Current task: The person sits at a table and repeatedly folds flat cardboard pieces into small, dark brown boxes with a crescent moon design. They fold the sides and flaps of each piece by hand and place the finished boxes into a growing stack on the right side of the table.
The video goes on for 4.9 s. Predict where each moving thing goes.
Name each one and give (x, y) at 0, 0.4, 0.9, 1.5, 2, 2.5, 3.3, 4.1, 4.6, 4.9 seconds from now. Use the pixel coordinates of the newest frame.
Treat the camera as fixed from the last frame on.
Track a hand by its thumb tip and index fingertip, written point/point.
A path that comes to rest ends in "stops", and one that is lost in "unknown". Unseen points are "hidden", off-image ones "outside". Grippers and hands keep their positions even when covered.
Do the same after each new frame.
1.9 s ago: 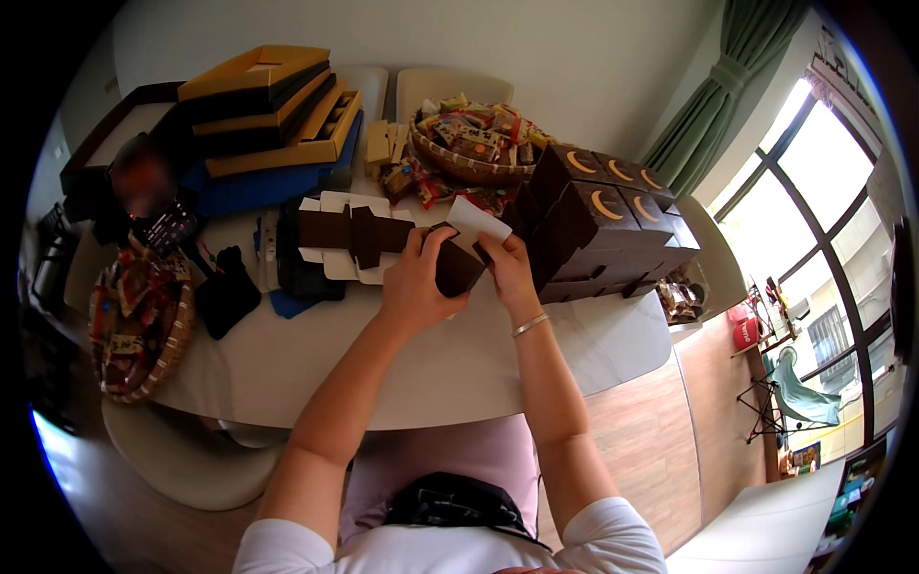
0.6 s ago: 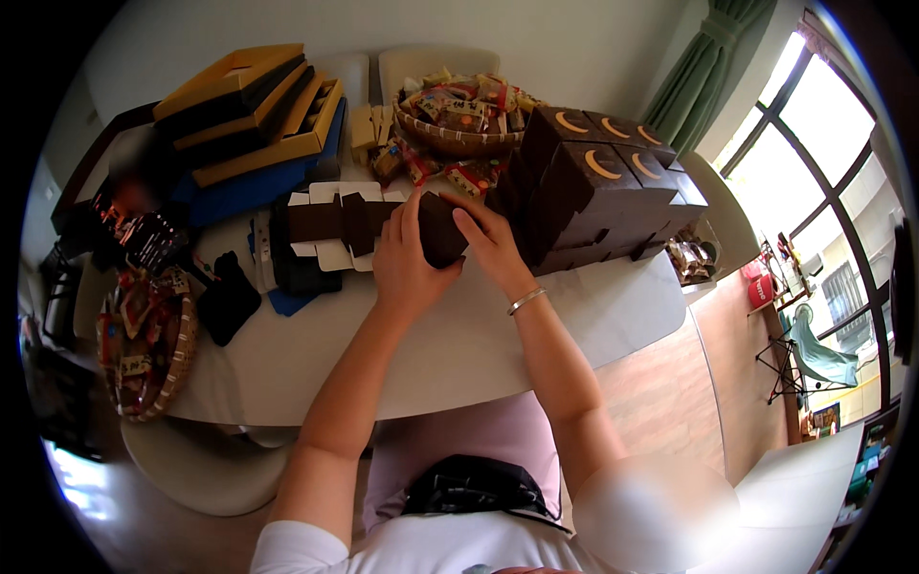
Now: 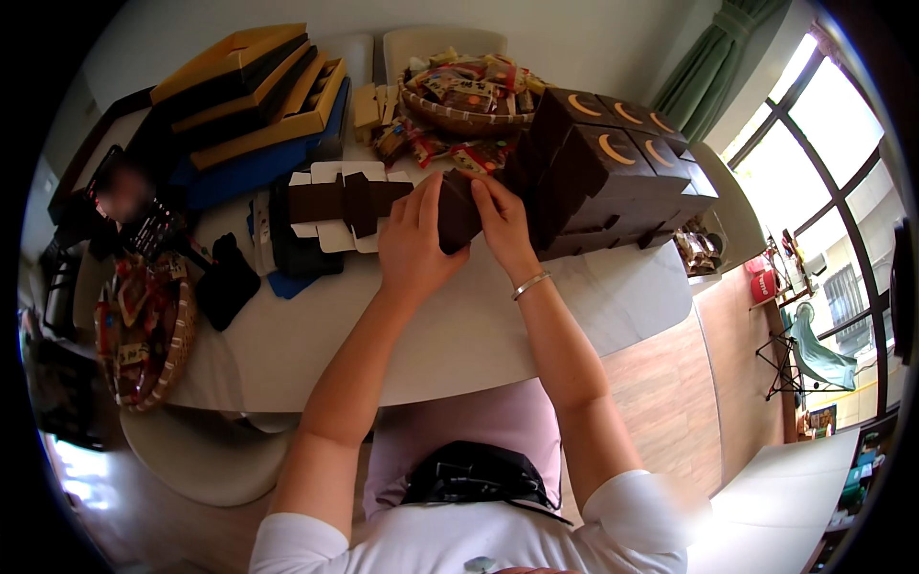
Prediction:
dark brown crescent moon box: (457, 211) (460, 214) (464, 218) (466, 218) (461, 214) (463, 216) (456, 221) (460, 229) (445, 186) (460, 203)
left hand: (460, 243)/(440, 172) (458, 245)/(445, 175) (460, 249)/(449, 176) (464, 254)/(449, 179) (463, 245)/(451, 176) (464, 249)/(452, 175) (463, 248)/(451, 176) (457, 253)/(464, 191) (450, 203)/(426, 180) (446, 205)/(439, 181)
right hand: (472, 184)/(459, 174) (469, 188)/(460, 174) (474, 186)/(457, 174) (487, 179)/(455, 177) (483, 187)/(459, 175) (481, 192)/(463, 171) (452, 215)/(451, 175) (464, 208)/(469, 162) (460, 204)/(469, 164) (468, 202)/(475, 166)

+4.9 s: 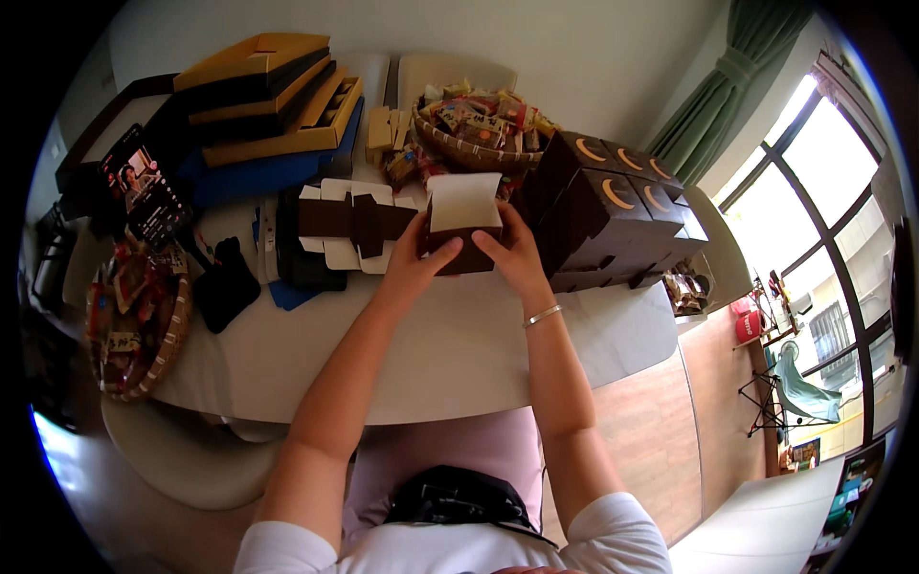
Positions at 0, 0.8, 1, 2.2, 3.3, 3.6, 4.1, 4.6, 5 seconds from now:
dark brown crescent moon box: (464, 234) (460, 253) (462, 239) (457, 240) (452, 238) (449, 240) (446, 229) (419, 221) (465, 227)
left hand: (452, 234)/(445, 210) (443, 226)/(440, 223) (472, 267)/(436, 199) (458, 272)/(448, 209) (465, 264)/(443, 200) (465, 258)/(440, 203) (415, 216)/(435, 211) (395, 204)/(403, 206) (409, 198)/(434, 194)
right hand: (472, 233)/(481, 199) (477, 226)/(465, 225) (484, 219)/(472, 219) (475, 222)/(466, 200) (452, 242)/(461, 204) (450, 248)/(456, 212) (443, 267)/(466, 194) (434, 269)/(457, 198) (476, 284)/(523, 205)

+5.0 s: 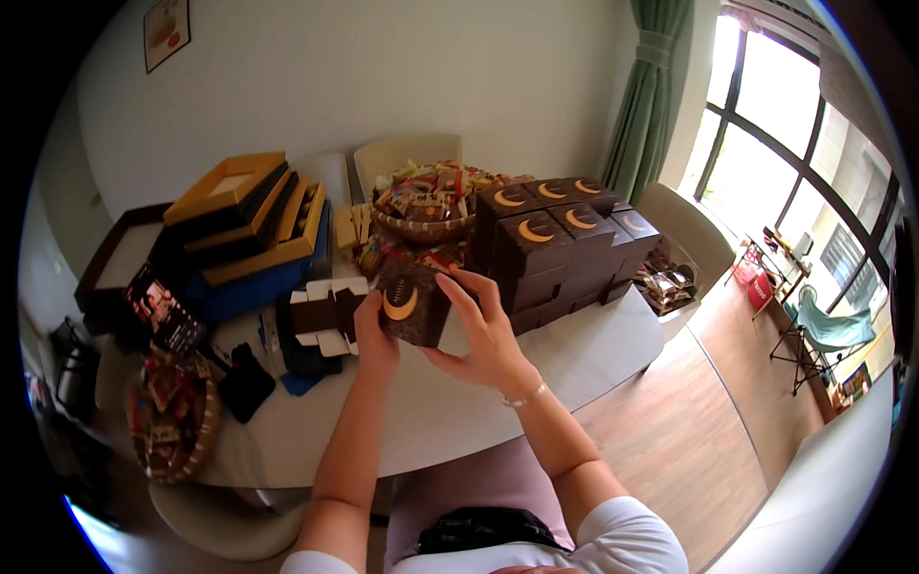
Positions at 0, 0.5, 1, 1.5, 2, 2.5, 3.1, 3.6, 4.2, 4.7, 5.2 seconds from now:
dark brown crescent moon box: (414, 301) (657, 223) (623, 227) (618, 221) stops
brown and white cardboard box blank: (353, 311) (353, 311) (353, 311) (353, 311) (353, 311) (353, 311) (391, 326) (403, 318) (396, 315) (401, 317) (403, 329)
brown and white cardboard box blank: (316, 316) (316, 316) (316, 316) (316, 316) (316, 316) (316, 316) (331, 322) (348, 320) (359, 320) stops
left hand: (371, 288)/(393, 278) (604, 180)/(592, 169) (593, 203)/(575, 192) (600, 174)/(583, 158) (398, 287)/(384, 268) (396, 336)/(373, 312) (383, 318)/(350, 307) (382, 303)/(382, 300) (425, 316)/(392, 288) (426, 316)/(402, 284) (411, 303)/(398, 282)
right hand: (433, 344)/(443, 274) (637, 265)/(679, 227) (609, 255)/(642, 223) (620, 260)/(646, 240) (428, 367)/(420, 344) (409, 356)/(403, 328) (425, 316)/(438, 296) (426, 303)/(423, 286) (430, 284)/(423, 279) (442, 286)/(426, 285) (442, 289)/(438, 282)

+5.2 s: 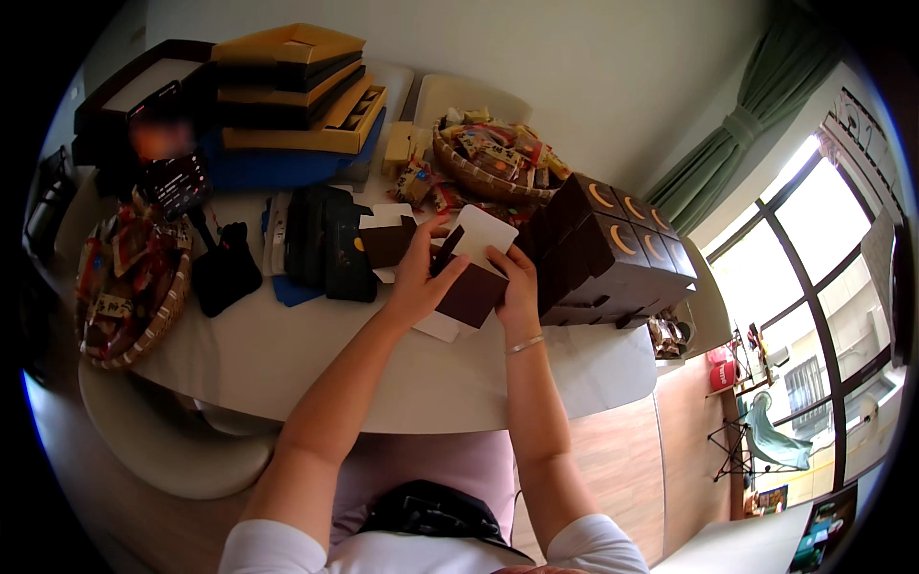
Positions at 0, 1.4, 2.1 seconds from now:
brown and white cardboard box blank: (470, 280) (471, 264) (496, 271)
left hand: (463, 250)/(453, 222) (498, 299)/(470, 231) (484, 302)/(460, 235)
right hand: (490, 248)/(487, 238) (522, 247)/(510, 233) (488, 248)/(489, 233)

